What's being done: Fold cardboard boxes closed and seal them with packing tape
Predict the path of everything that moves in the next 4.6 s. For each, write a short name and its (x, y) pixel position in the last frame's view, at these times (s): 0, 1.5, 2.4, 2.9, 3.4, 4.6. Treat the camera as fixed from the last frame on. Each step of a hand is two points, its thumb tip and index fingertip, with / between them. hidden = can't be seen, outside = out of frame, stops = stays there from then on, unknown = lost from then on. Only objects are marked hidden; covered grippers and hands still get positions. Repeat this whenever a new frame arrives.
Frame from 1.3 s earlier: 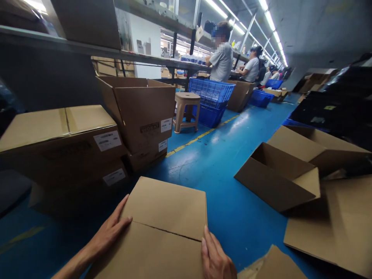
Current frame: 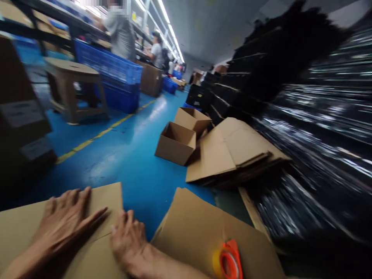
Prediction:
brown cardboard box: (67, 244) outside outside outside outside outside
orange tape dispenser: (228, 261) (147, 209) (103, 230) (81, 242) (51, 265) (62, 265)
left hand: (103, 206)/(90, 189) (96, 245)/(101, 218) outside outside outside outside
right hand: (114, 231)/(121, 215) (137, 214)/(141, 201) (91, 241)/(94, 219) (67, 255)/(69, 229) (45, 274)/(34, 254) (70, 272)/(34, 258)

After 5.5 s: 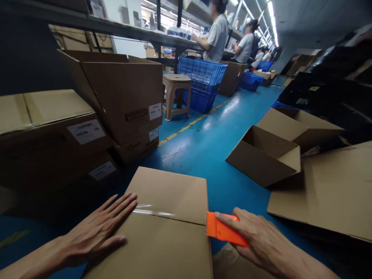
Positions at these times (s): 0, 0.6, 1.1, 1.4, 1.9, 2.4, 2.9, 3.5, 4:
brown cardboard box: (163, 222) (160, 217) (158, 218) (157, 219) (162, 204) (170, 191) (176, 197) (165, 209) (158, 215)
orange tape dispenser: (226, 229) (219, 226) (222, 230) (220, 229) (220, 228) (209, 235) (212, 220) (208, 211) (167, 200)
left hand: (124, 239)/(137, 203) (203, 189)/(200, 174) (211, 195)/(206, 179) (207, 202)/(203, 183) (210, 208)/(202, 183) (204, 207)/(203, 185) (208, 201)/(201, 184) (149, 183)/(142, 175) (133, 191)/(137, 199)
right hand: (237, 240)/(214, 219) (233, 240)/(212, 214) (236, 245)/(214, 217) (234, 248)/(214, 216) (229, 247)/(220, 221) (216, 238)/(213, 224) (220, 213)/(217, 210) (212, 220)/(219, 198) (168, 216)/(170, 188)

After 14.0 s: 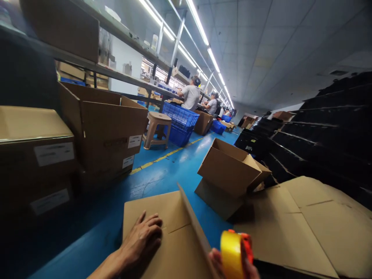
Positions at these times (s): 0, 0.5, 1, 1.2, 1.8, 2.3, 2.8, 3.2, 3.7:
orange tape dispenser: (235, 254) (214, 251) (192, 248) (178, 243) (161, 258) (168, 255) (167, 255) (166, 254) (149, 251)
brown cardboard box: (166, 240) (166, 238) (141, 250) (124, 260) (120, 264) (122, 266) stops
left hand: (157, 243)/(161, 241) (164, 207)/(162, 197) (134, 215)/(126, 212) (103, 228)/(93, 228) unknown

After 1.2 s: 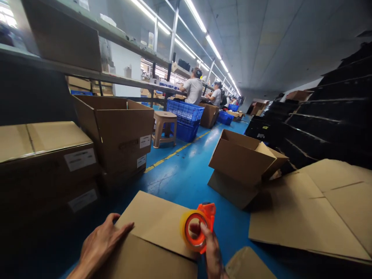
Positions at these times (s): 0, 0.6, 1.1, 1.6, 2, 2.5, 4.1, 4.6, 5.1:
orange tape dispenser: (198, 228) (184, 241) (189, 238) (189, 239) (187, 237) (173, 235) hidden (155, 254) (199, 267)
brown cardboard box: (152, 242) (149, 246) (151, 246) (150, 248) (150, 248) (152, 249) (142, 248) (149, 248) (155, 252)
right hand: (204, 222)/(196, 222) (189, 250)/(186, 242) (193, 240)/(192, 234) (194, 237)/(192, 233) (192, 240)/(189, 236) (170, 242)/(178, 221) unknown

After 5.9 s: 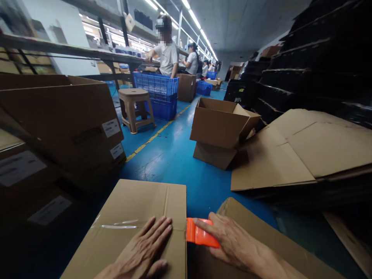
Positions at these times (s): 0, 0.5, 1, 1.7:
orange tape dispenser: (202, 232) (194, 229) (194, 223) (194, 216)
brown cardboard box: (139, 229) (143, 214) (150, 203) (141, 210)
left hand: (166, 264)/(175, 227) (173, 255)/(183, 224) (184, 243)/(196, 223) (174, 214)/(175, 196)
right hand: (213, 245)/(195, 221) (199, 245)/(193, 225) (187, 236)/(190, 240) (199, 210)/(193, 206)

